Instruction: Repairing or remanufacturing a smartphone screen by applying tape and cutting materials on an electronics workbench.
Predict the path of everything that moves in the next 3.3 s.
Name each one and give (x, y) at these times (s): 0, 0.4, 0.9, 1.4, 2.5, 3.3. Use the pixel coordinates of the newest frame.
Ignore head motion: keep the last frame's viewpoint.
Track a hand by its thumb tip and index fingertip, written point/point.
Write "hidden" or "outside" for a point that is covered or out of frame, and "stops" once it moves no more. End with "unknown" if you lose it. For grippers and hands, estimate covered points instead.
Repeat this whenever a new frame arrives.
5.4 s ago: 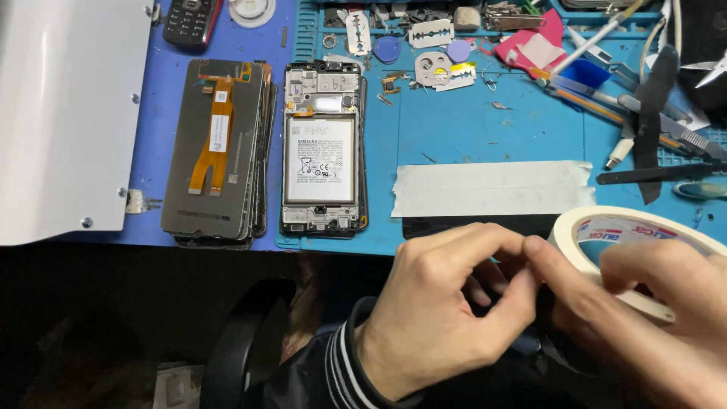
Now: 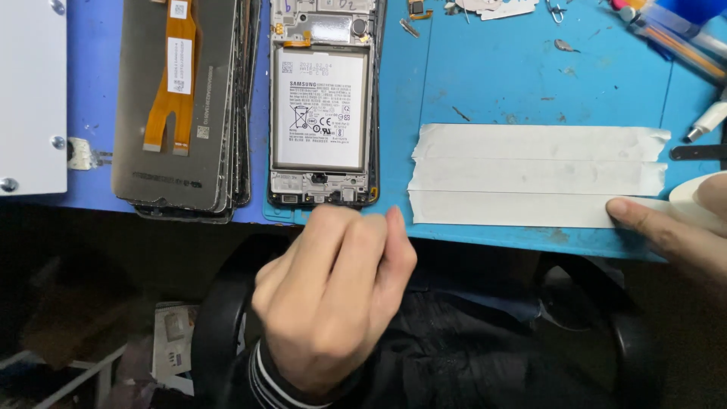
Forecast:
roll of white masking tape: (704, 202) (719, 209) outside outside hidden outside
left hand: (394, 210)/(378, 243) (489, 286)/(453, 199) (640, 339)/(638, 199) (646, 329)/(671, 197) (704, 213)/(715, 209) (664, 212)/(710, 208)
right hand: (668, 222)/(629, 171) (674, 236)/(617, 193) (674, 257)/(622, 200) (721, 220)/outside (725, 220)/outside outside

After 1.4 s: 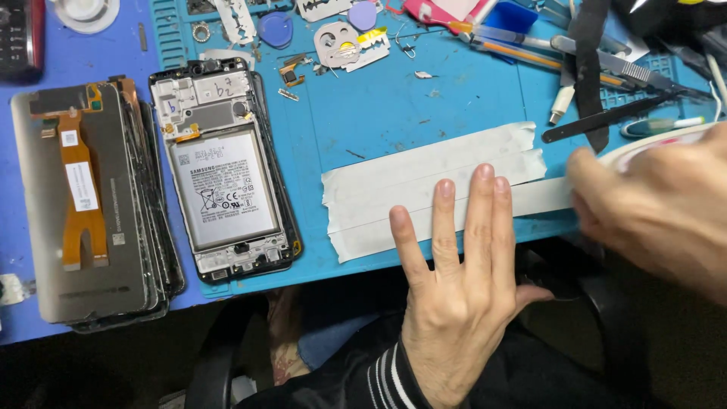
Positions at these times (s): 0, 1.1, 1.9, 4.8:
roll of white masking tape: (665, 159) hidden (708, 171) hidden
phone screen covered in masking tape: (432, 193) (432, 193) (432, 193) (261, 312)
left hand: (552, 292)/(503, 178) (519, 186)/(525, 181) (510, 190)/(536, 178) (159, 305)/(259, 254)
right hand: (580, 180)/(610, 171) (574, 181)/(604, 188) (597, 177)/(595, 202) outside

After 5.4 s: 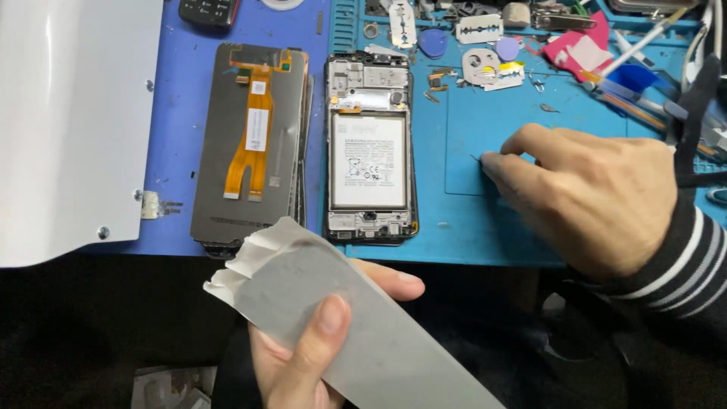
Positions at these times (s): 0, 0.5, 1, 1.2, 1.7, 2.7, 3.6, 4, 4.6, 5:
phone screen covered in masking tape: (358, 339) (349, 313) (343, 308) (349, 307) (348, 307) (340, 309) (333, 299) (336, 308) (354, 339) (356, 331)
tiny thin black strip: (476, 159) (476, 159) (476, 159) (475, 155) (474, 150) (474, 150) (457, 133) (448, 125) hidden hidden
left hand: (340, 303)/(395, 298) (326, 276)/(372, 278) (325, 269)/(358, 258) (324, 273)/(365, 258) (332, 275)/(386, 276) (312, 272)/(363, 278) (314, 270)/(363, 272) (308, 270)/(366, 280) (350, 319)/(355, 306) (333, 299)/(347, 244)
right hand: (503, 167)/(497, 163) (523, 136)/(529, 176) (489, 161)/(490, 148) (502, 150)/(483, 153) (531, 157)/(509, 127) (489, 135)/(489, 131) (491, 125)/(505, 134) (449, 117)/(461, 124) (402, 62)/(408, 64) (409, 69)/(416, 70)

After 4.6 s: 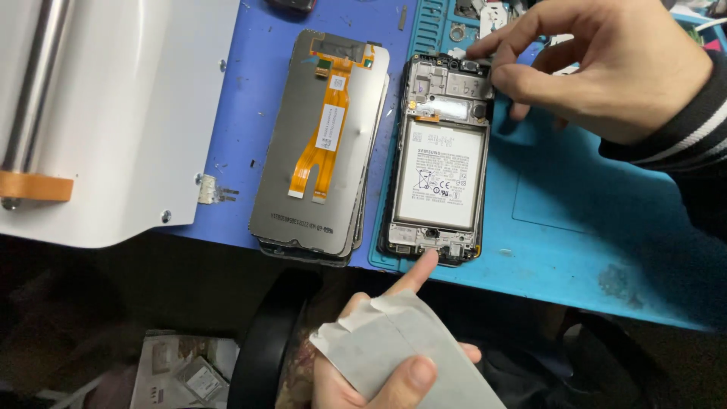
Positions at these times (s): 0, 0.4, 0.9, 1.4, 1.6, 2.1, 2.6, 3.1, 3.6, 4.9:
phone screen covered in masking tape: (418, 369) (409, 354) (408, 354) (397, 345) (392, 342) (388, 341) (388, 339) (390, 340) (385, 353) outside
phone midframe with Samsung battery: (443, 159) (441, 162) (453, 173) (441, 171) (440, 171) (441, 170) (440, 169) (441, 169) (443, 165) (473, 170)
left hand: (434, 357)/(414, 329) (399, 323)/(402, 258) (398, 327)/(402, 269) (394, 324)/(393, 299) (390, 321)/(395, 288) (388, 321)/(388, 299) (389, 319)/(384, 304) (390, 319)/(370, 317) (387, 334)/(371, 320) (567, 390)/(531, 285)
right hand: (496, 72)/(499, 75) (499, 80)/(504, 82) (537, 73)/(541, 63) (411, 83)/(408, 72) (424, 81)/(424, 63) (432, 95)/(417, 75) (451, 84)/(415, 76) (452, 77)/(411, 62) (556, 38)/(520, 14) (703, 126)/(675, 105)

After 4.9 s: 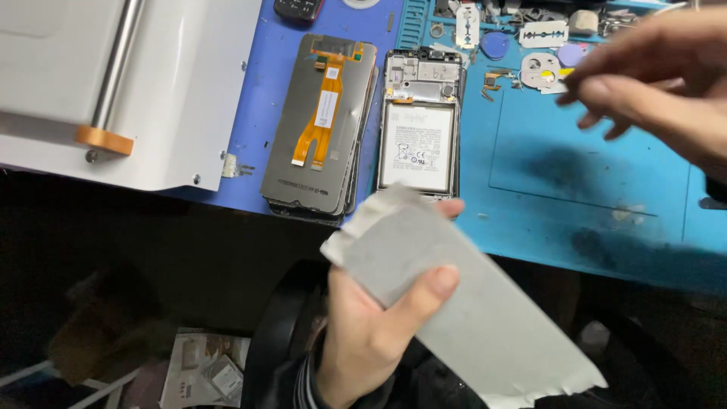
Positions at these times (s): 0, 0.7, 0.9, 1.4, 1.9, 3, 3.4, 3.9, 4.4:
phone screen covered in masking tape: (463, 301) (638, 208) (652, 227) (655, 261) (649, 272) (603, 290) (602, 263) (595, 201) (623, 297)
left hand: (451, 268)/(443, 214) (631, 196)/(588, 149) (627, 178)/(615, 164) (472, 205)/(524, 211) (586, 278)/(589, 242) (646, 274)/(638, 258) (609, 241)/(603, 239) (630, 264)/(617, 213) (626, 250)/(629, 243)
right hand: (584, 94)/(569, 83) (662, 256)/(641, 225) (679, 273)/(657, 241) outside/(704, 281) outside/(696, 231) (622, 249)/(594, 224) (651, 230)/(619, 217) (668, 230)/(686, 174) (654, 252)/(656, 218)

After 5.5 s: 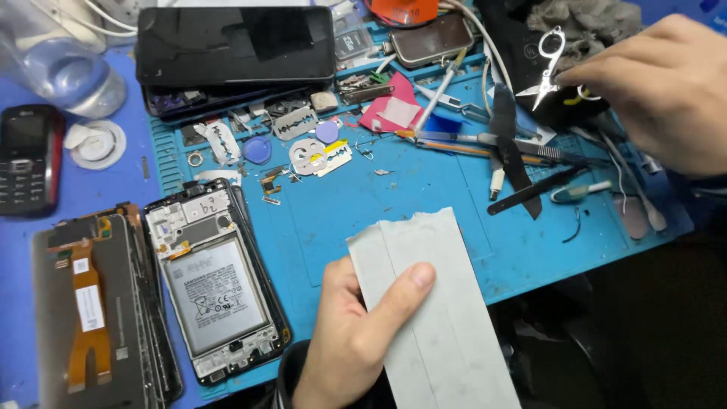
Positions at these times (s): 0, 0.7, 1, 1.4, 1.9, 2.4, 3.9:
phone screen covered in masking tape: (434, 320) (449, 315) (467, 316) (446, 344) (435, 319) (437, 320) (437, 335)
small silver folding scissors: (554, 80) (636, 30) (690, 42) (542, 226) (526, 232) (519, 238) (537, 233)
left hand: (425, 270)/(447, 256) (437, 251)/(451, 239) (428, 251)/(446, 229) (437, 269)/(461, 234) (427, 263)/(466, 234) (439, 266)/(479, 255) (441, 268)/(481, 268)
right hand: (599, 77)/(564, 62) (613, 48)/(643, 16) (661, 39)/(674, 25) (525, 259)/(523, 225) (513, 269)/(508, 234) (509, 272)/(504, 237) (539, 271)/(523, 230)

